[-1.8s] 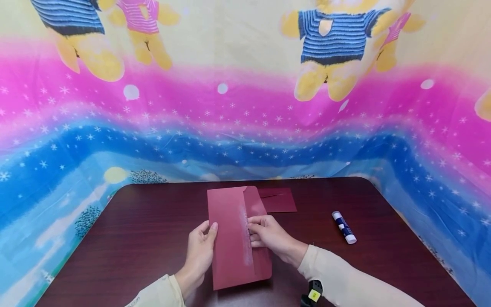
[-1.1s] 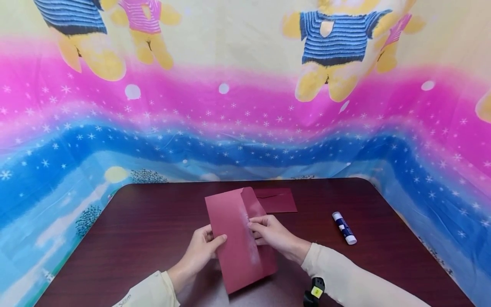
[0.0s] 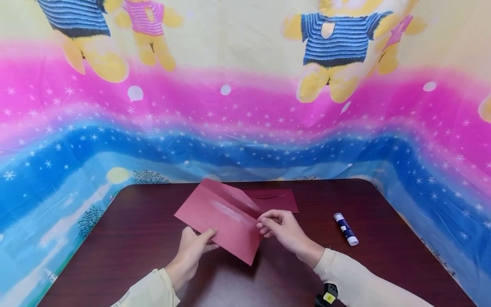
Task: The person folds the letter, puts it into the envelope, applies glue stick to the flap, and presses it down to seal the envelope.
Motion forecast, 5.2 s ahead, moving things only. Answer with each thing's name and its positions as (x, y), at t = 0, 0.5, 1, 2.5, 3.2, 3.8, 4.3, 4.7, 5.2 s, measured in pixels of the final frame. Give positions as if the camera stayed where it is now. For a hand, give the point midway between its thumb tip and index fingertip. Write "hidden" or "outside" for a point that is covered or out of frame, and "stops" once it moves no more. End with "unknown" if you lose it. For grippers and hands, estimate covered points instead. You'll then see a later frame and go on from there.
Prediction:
red envelope: (219, 221) (225, 215) (237, 224) (245, 255) (246, 256) (252, 254) stops
left hand: (217, 229) (221, 225) (200, 216) (213, 245) (212, 246) (220, 235) (240, 238) (253, 244) (266, 254)
right hand: (262, 221) (267, 221) (271, 223) (277, 239) (279, 239) (286, 231) (303, 225) (324, 221) (343, 222)

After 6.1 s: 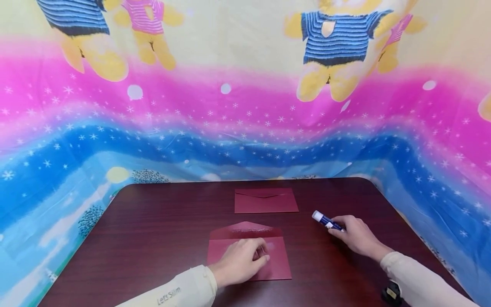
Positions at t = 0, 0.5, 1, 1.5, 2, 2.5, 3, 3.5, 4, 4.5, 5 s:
blue and white glue stick: (328, 223) (305, 228) (283, 240) (274, 248) (275, 250) (272, 250) (272, 245) (270, 243) (278, 239) stops
clear plastic glue cap: (317, 216) (292, 222) (268, 236) hidden hidden hidden (254, 242) (246, 240) (208, 219) (188, 223) (183, 231)
left hand: (271, 258) (265, 241) (265, 237) (270, 250) (269, 252) (267, 253) (267, 247) (255, 241) (218, 220) (193, 225) (188, 236)
right hand: (333, 229) (308, 232) (284, 243) (271, 252) (269, 255) (267, 254) (270, 250) (271, 248) (279, 243) stops

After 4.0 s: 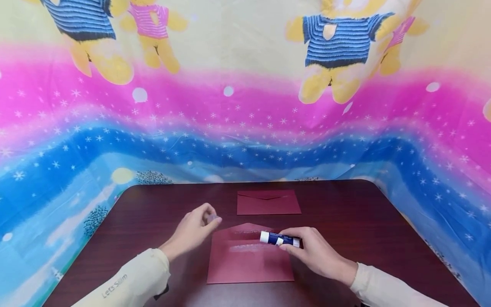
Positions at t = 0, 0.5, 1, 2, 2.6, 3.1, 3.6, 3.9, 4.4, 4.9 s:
blue and white glue stick: (280, 240) (281, 237) (281, 237) (280, 234) (272, 232) (262, 231) (260, 229) stops
clear plastic glue cap: (210, 219) (190, 224) (186, 232) hidden (187, 237) stops
left hand: (220, 221) (196, 226) (191, 237) (217, 221) (260, 232) (257, 229) (254, 224) (256, 223) stops
right hand: (280, 244) (282, 239) (282, 240) (281, 237) (273, 236) (274, 237) (276, 234) stops

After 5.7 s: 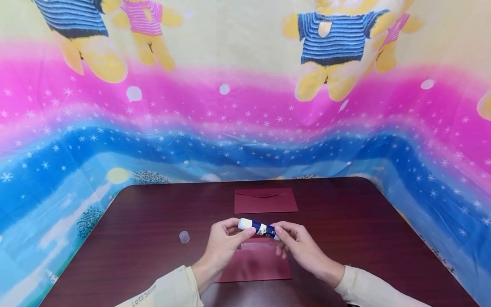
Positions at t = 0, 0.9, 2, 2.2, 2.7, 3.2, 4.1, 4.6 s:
blue and white glue stick: (259, 229) (271, 226) (264, 224) (258, 228) (245, 232) (236, 237) (233, 239) (241, 237)
left hand: (256, 227) (237, 241) (221, 262) stops
right hand: (273, 232) (278, 228) (266, 225) (259, 228) (246, 233) (236, 237) (234, 242) (242, 243)

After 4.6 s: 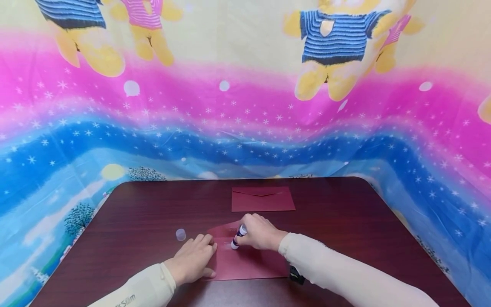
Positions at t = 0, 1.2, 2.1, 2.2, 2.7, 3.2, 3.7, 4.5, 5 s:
blue and white glue stick: (239, 236) (270, 236) (258, 230) (252, 232) (230, 237) (233, 237) (246, 237) (258, 237) (266, 237)
right hand: (240, 242) (269, 240) (258, 230) (251, 232) (231, 239) (234, 240) (246, 240) (258, 240) (265, 240)

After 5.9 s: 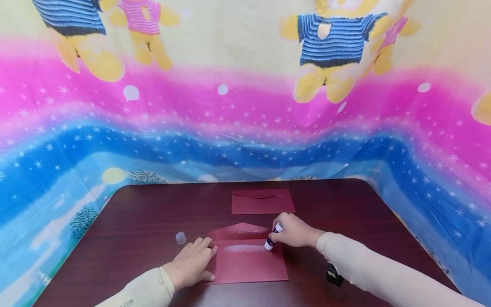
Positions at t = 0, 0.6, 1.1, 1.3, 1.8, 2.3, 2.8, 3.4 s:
blue and white glue stick: (273, 237) (270, 231) (267, 225) (265, 222) (260, 217) (255, 218) (250, 220) (252, 224)
left hand: (217, 265) (217, 263) (224, 249) (231, 244) (249, 227) (253, 217) stops
right hand: (273, 238) (271, 230) (270, 226) (269, 225) (262, 220) (257, 224) (261, 236) (261, 238)

